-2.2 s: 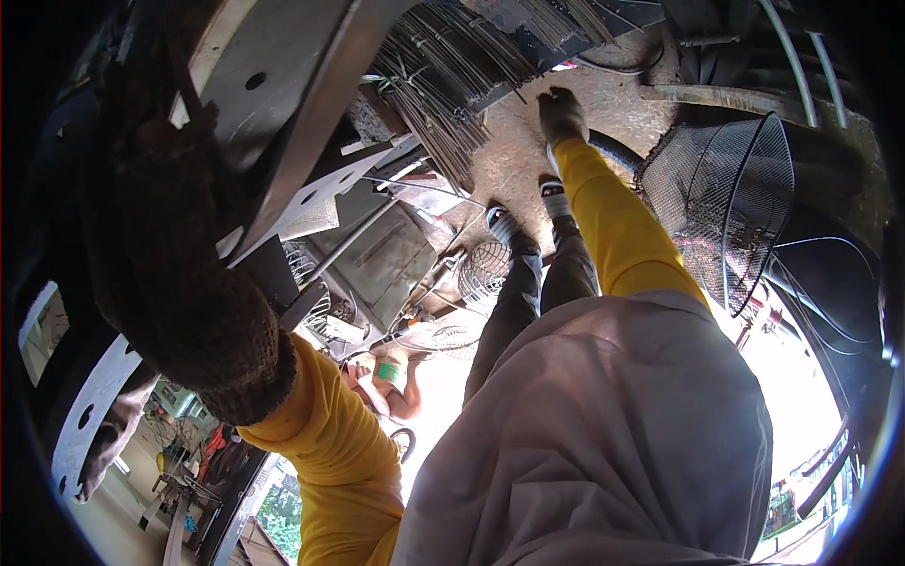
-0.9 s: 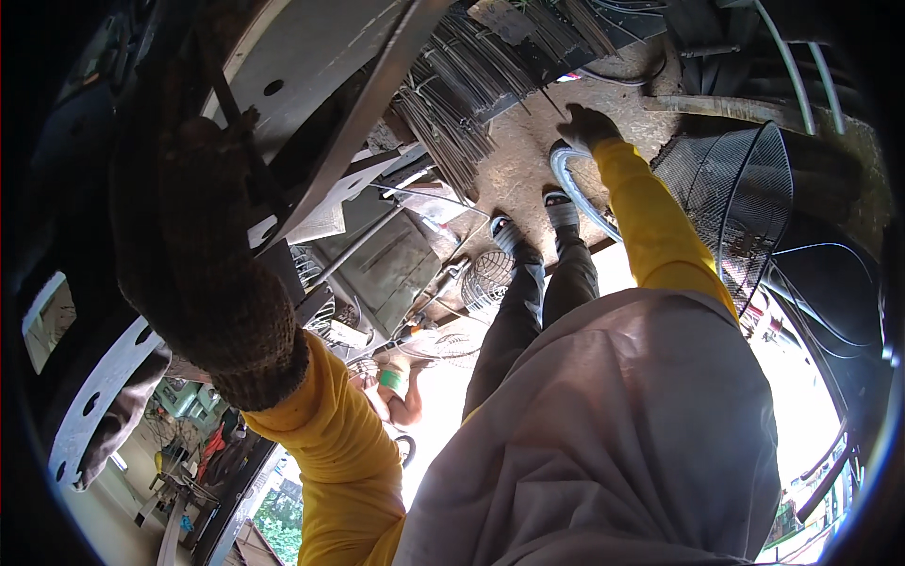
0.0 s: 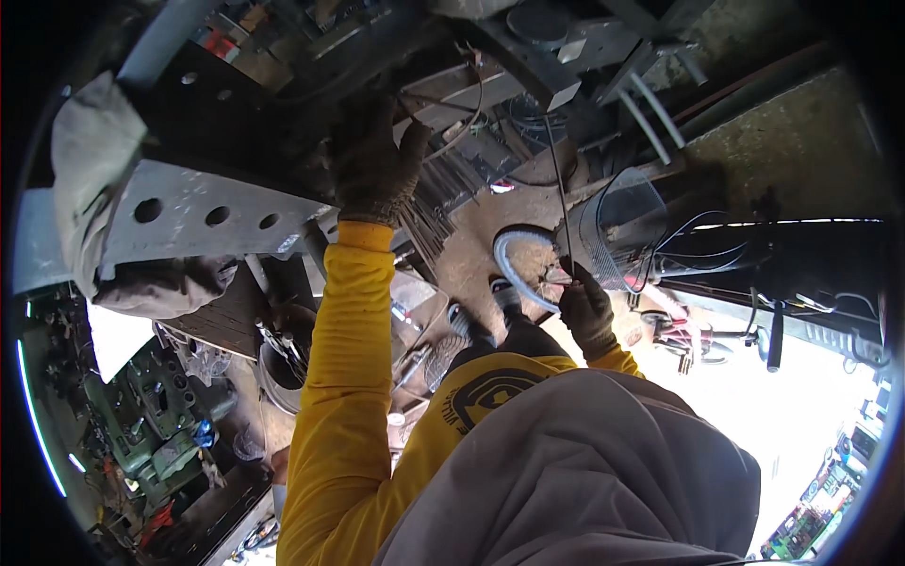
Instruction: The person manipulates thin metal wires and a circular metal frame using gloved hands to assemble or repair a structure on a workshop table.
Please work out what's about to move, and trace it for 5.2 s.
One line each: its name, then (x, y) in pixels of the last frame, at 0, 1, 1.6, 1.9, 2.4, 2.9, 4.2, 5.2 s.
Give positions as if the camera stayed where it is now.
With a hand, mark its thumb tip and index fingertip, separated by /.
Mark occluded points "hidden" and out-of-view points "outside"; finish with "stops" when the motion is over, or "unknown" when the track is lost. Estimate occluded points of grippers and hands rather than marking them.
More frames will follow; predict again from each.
thin metal rod: (560, 191) (519, 120) (516, 120) (509, 129) (476, 139) (487, 129) (481, 110) (485, 99)
left hand: (422, 128)/(395, 99) (362, 97)/(347, 102) (368, 96)/(352, 101) (370, 100)/(350, 101) (365, 99)/(347, 97) (370, 103)/(351, 100) (373, 100)/(358, 104) (377, 110)/(361, 108)
right hand: (570, 282)/(561, 263) (568, 212)/(560, 197) (568, 209)/(563, 198) (545, 202)/(531, 195) (460, 195)/(443, 185) (476, 194)/(462, 181) (448, 152)/(438, 141) (453, 129)/(445, 125)

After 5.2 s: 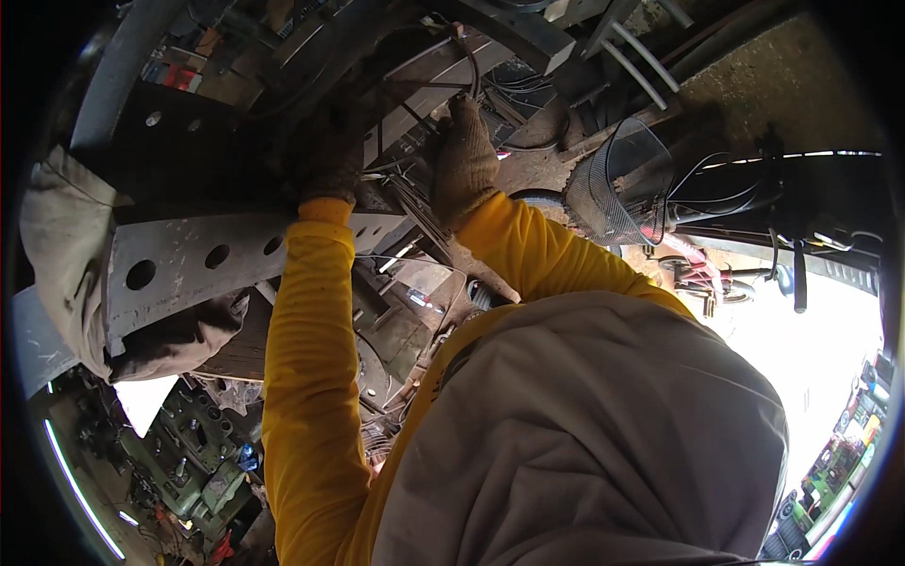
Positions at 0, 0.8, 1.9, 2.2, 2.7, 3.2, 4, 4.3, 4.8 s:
thin metal rod: (474, 71) (471, 63) (471, 101) (484, 133) (490, 75) (486, 70) (464, 51) (455, 53) (455, 49)
left hand: (361, 103)/(343, 104) (364, 108)/(338, 109) (474, 229)/(474, 197) (515, 196)/(509, 148) (534, 188)/(518, 161) (528, 177)/(509, 154) (432, 187)/(445, 153) (465, 171)/(465, 153) (449, 158)/(447, 120)
right hand: (447, 108)/(436, 105) (470, 89)/(442, 95) (501, 235)/(498, 198) (510, 196)/(498, 186) (519, 134)/(499, 131) (514, 144)/(494, 123) (481, 75)/(439, 85) (475, 59)/(428, 78) (481, 45)/(434, 61)

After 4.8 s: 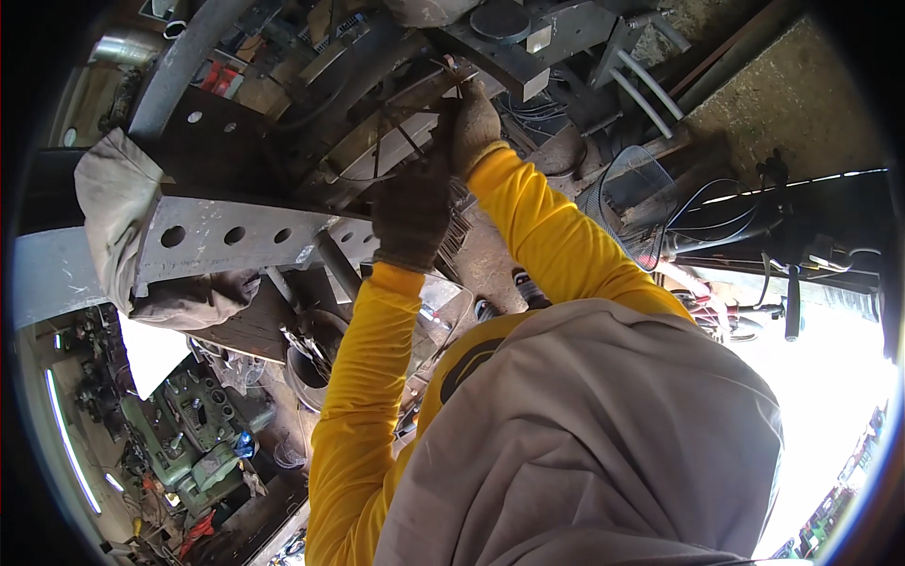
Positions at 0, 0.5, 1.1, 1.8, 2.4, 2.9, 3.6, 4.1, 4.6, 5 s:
thin metal rod: (455, 76) (459, 75) (453, 79) (456, 75) (467, 91) (477, 91) (483, 88) (474, 88) (357, 199) (257, 445)
left hand: (441, 174)/(440, 140) (453, 165)/(455, 137) (451, 162)/(446, 137) (460, 162)/(453, 130) (435, 178)/(433, 162) (467, 176)/(463, 175) (467, 192)/(459, 172) (468, 182)/(462, 168) (384, 290)/(362, 263) (304, 441)/(292, 430)
right hand: (477, 74)/(438, 87) (473, 86)/(441, 94) (466, 98)/(441, 104) (455, 114)/(445, 110) (451, 156)/(452, 146) (480, 140)/(472, 118) (474, 141)/(464, 135) (483, 142)/(465, 128) (409, 218)/(394, 206) (390, 259)/(385, 259)

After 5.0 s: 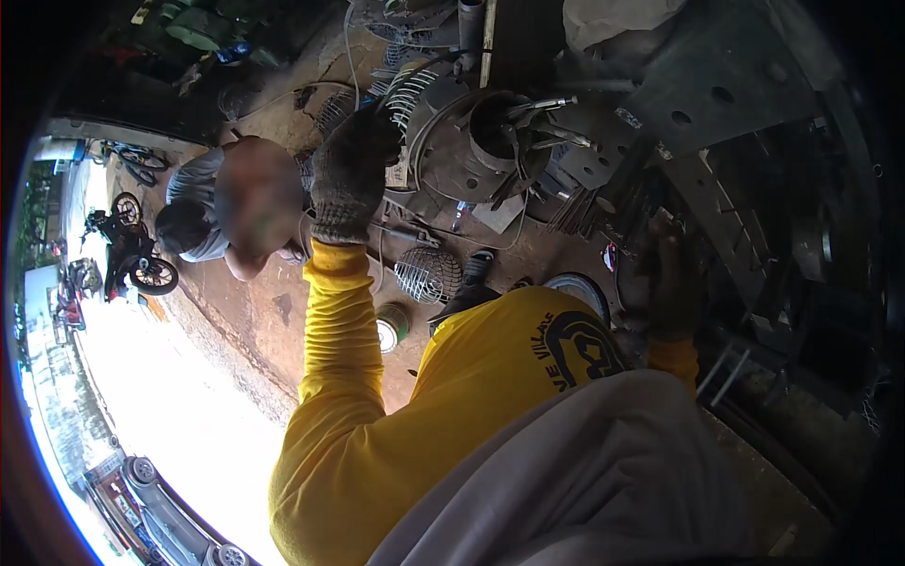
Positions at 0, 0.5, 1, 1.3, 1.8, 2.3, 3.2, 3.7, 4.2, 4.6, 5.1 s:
thin metal rod: (349, 57) (344, 121) (365, 154) hidden hidden hidden hidden hidden hidden hidden hidden
thin metal rod: hidden hidden hidden hidden hidden (605, 243) (601, 281) (714, 294) (737, 302) (739, 299) (726, 266)
left hand: (385, 130)/(389, 107) (375, 205)/(375, 193) (402, 188)/(393, 191) (380, 208)/(369, 209) (430, 291)/(432, 284) (378, 302)/(374, 300) (585, 319)/(584, 313) (706, 320)/(711, 311) (734, 175)/(728, 156) (743, 190)/(742, 167) (735, 188)/(728, 164)
right hand: (676, 240)/(659, 224) (624, 281)/(626, 260) (618, 331)/(616, 313) (593, 320)/(592, 309) (569, 287)/(563, 293) (598, 253)/(595, 255) (542, 371)/(543, 366) (656, 357)/(665, 339) (696, 347)/(712, 330) (704, 345)/(706, 329) (667, 232)/(673, 227)

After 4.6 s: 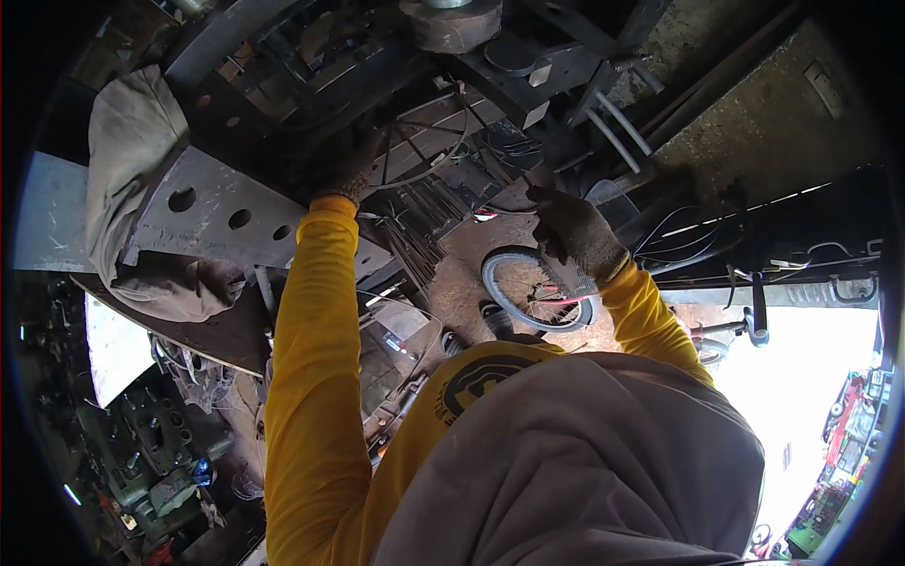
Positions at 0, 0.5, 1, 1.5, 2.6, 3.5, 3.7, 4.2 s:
thin metal rod: (501, 147) (464, 152) (479, 140) (472, 142) (474, 128) (470, 117) (467, 110) (469, 108)
left hand: (377, 124)/(358, 115) (378, 130)/(359, 126) (381, 128)/(360, 121) (380, 130)/(364, 133) (383, 133)/(369, 129) (385, 140)/(366, 132) (382, 132)/(365, 123) (387, 139)/(370, 132)
right hand: (542, 211)/(529, 196) (411, 234)/(413, 214) (477, 227)/(466, 198) (417, 202)/(422, 189) (447, 160)/(434, 164) (446, 144)/(441, 147) (463, 138)/(453, 134) (475, 127)/(453, 132)

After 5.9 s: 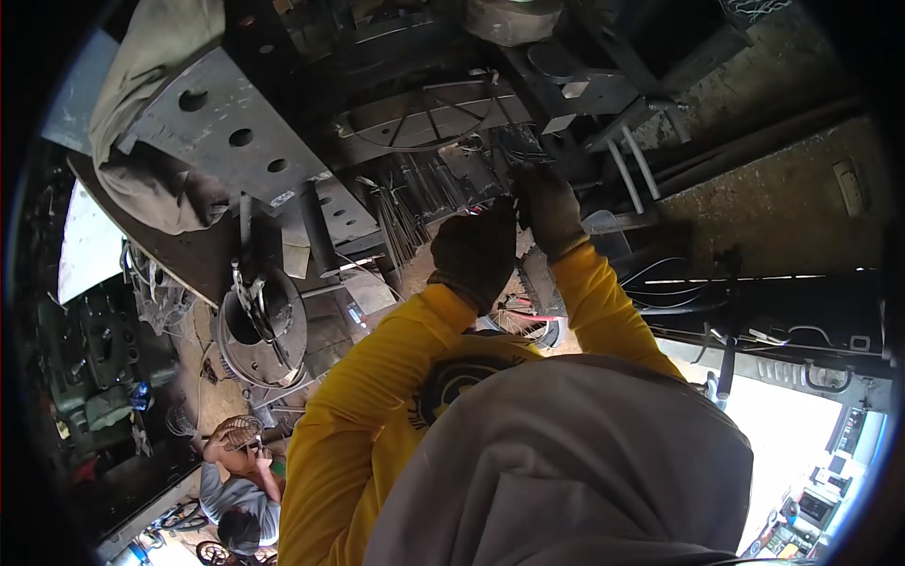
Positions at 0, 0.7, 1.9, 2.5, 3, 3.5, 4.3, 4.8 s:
thin metal rod: (505, 120) (506, 118) (504, 116) (495, 99) (492, 96) (491, 85) (488, 92) (486, 92)
left hand: (502, 228)/(500, 203) (497, 217)/(494, 201) (490, 212)/(485, 204) (414, 180)/(434, 164) (448, 181)/(458, 164) (460, 165)/(470, 143) (467, 163)/(470, 137) (462, 164)/(473, 124)
right hand: (518, 182)/(508, 175) (511, 175)/(500, 168) (514, 154)/(497, 158) (483, 125)/(471, 117) (506, 105)/(462, 100) (510, 91)/(471, 92) (489, 116)/(467, 109) (487, 116)/(465, 114)

